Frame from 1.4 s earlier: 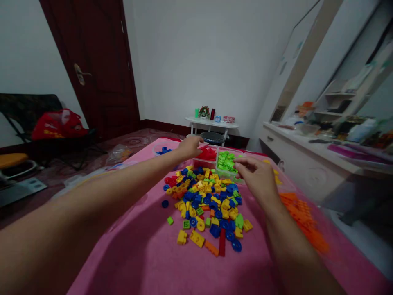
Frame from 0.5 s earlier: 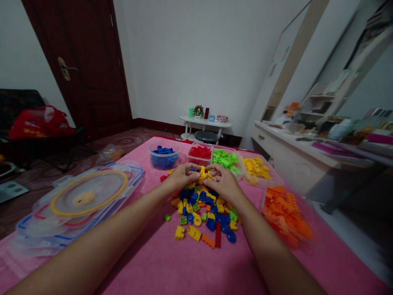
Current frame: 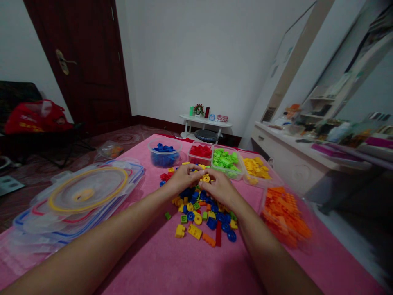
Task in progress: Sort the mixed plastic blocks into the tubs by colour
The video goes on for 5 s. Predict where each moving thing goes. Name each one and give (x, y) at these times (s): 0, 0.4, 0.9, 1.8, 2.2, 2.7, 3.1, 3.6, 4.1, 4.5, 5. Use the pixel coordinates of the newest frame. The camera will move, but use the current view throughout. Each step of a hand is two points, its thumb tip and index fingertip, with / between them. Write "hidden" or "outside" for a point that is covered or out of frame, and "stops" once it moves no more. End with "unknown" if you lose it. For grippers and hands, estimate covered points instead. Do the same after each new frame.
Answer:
large green square block: (234, 214) (234, 214) (234, 214) (234, 214) (234, 214) (234, 214) (234, 214) (234, 214) (236, 217) (210, 179) (210, 184)
left hand: (207, 172)/(205, 173) (203, 167)/(202, 173) (203, 170)/(203, 173) (200, 197)/(203, 188) (197, 212)/(202, 209) (195, 182)/(204, 183) (181, 177)/(191, 177) (196, 206)/(203, 201) (199, 199)/(199, 200) (207, 172)/(210, 172) (207, 181)/(211, 176)
right hand: (200, 184)/(196, 178) (202, 183)/(196, 173) (224, 159)/(225, 159) (230, 188)/(228, 187) (240, 209)/(236, 209) (238, 198)/(229, 193) (230, 175)/(229, 176) (235, 204)/(231, 197) (237, 221)/(235, 219) (211, 176)/(210, 176) (208, 177)/(211, 177)

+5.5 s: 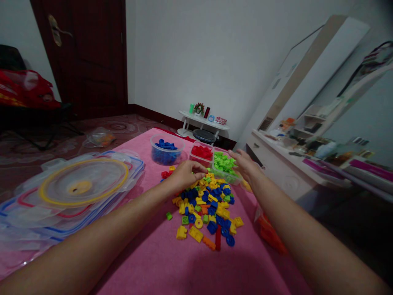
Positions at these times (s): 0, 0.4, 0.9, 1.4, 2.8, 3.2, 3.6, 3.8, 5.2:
left hand: (204, 175)/(206, 173) (206, 186)/(209, 171) (196, 175)/(192, 178) (204, 182)/(209, 184) (214, 175)/(208, 179) (214, 167)/(211, 172) (214, 168)/(212, 162) (216, 172)/(214, 165) unknown
right hand: (227, 151)/(229, 150) (211, 180)/(204, 172) (209, 184)/(206, 178) (229, 172)/(227, 171) (211, 173)/(208, 168) (214, 167)/(212, 171) (222, 160)/(215, 169) (221, 161)/(213, 168) (230, 187)/(229, 187)

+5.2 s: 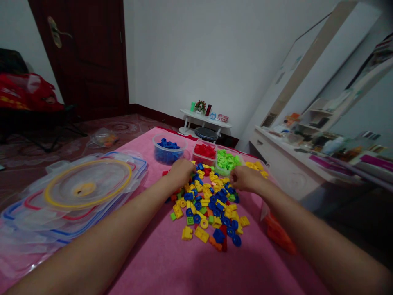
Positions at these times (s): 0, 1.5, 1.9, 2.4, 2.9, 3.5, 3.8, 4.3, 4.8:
bunch of small green blocks: hidden (206, 173) (205, 176) (198, 171) (199, 169) (194, 162) (192, 158) (196, 163) (200, 167)
right hand: (235, 186)/(234, 186) (228, 182)/(225, 174) (212, 173)/(211, 163) (217, 181)/(217, 170) (222, 170)/(218, 165) (211, 169)/(209, 168) (208, 168)/(208, 169) (213, 179)/(211, 175) (213, 181)/(209, 178)

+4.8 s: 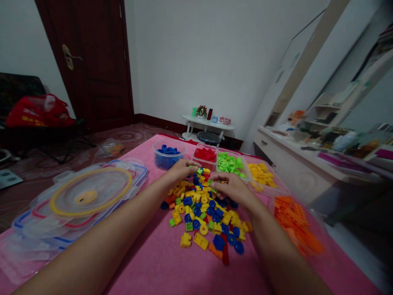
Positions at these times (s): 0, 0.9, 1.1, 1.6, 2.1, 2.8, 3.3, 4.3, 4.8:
bunch of small green blocks: (199, 171) (201, 171) (203, 170) (217, 180) hidden hidden hidden hidden hidden
few small green blocks: hidden hidden hidden hidden hidden (213, 205) (206, 210) (211, 178) (217, 177)
left hand: (199, 170)/(202, 168) (212, 173)/(212, 171) (217, 173)/(216, 173) (221, 177)/(221, 183) (212, 168)/(212, 173) (187, 207)/(194, 197) (190, 199)/(193, 196) (204, 176)/(206, 174) (205, 170)/(208, 168)
right hand: (211, 185)/(208, 182) (210, 182)/(209, 172) (211, 177)/(209, 173) (210, 184)/(202, 178) (239, 167)/(246, 151) (212, 210)/(205, 206) (210, 217)/(201, 214) (211, 175)/(211, 174) (216, 168)/(216, 169)

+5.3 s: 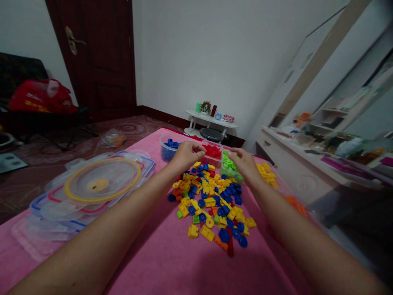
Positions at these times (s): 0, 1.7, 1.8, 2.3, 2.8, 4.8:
left hand: (203, 154)/(205, 154) (196, 185)/(199, 181) (193, 186)/(195, 184) (195, 205)/(192, 203) (188, 205)/(194, 209) (245, 152)/(243, 154)
right hand: (220, 158)/(219, 155) (203, 202)/(204, 201) (209, 197)/(209, 197) (225, 216)/(218, 214) (222, 210)/(218, 208) (267, 162)/(260, 161)

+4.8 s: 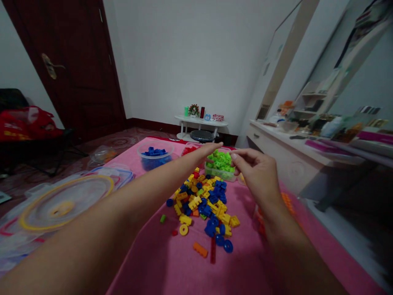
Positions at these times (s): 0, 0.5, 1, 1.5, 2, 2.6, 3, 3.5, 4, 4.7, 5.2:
small green block: (163, 218) (163, 218) (163, 218) (163, 218) (177, 200) (192, 180) (190, 183) (189, 184) (188, 183) (187, 183) hidden
left hand: (222, 149)/(221, 151) (187, 185)/(187, 186) (185, 189)/(186, 189) (163, 205)/(161, 207) (174, 226)/(175, 231) (195, 172)/(196, 177) (195, 175)/(195, 178) (194, 176)/(194, 178) (191, 176)/(193, 177) (193, 176)/(193, 177) (196, 182)/(195, 183)
right hand: (232, 155)/(228, 156) (203, 194)/(199, 189) (208, 213)/(206, 214) (206, 212)/(204, 207) (222, 194)/(225, 197) (213, 180)/(207, 174) (217, 185)/(214, 179) (216, 184)/(210, 180) (210, 178)/(208, 174) (210, 172)/(205, 172) (214, 171)/(210, 169)

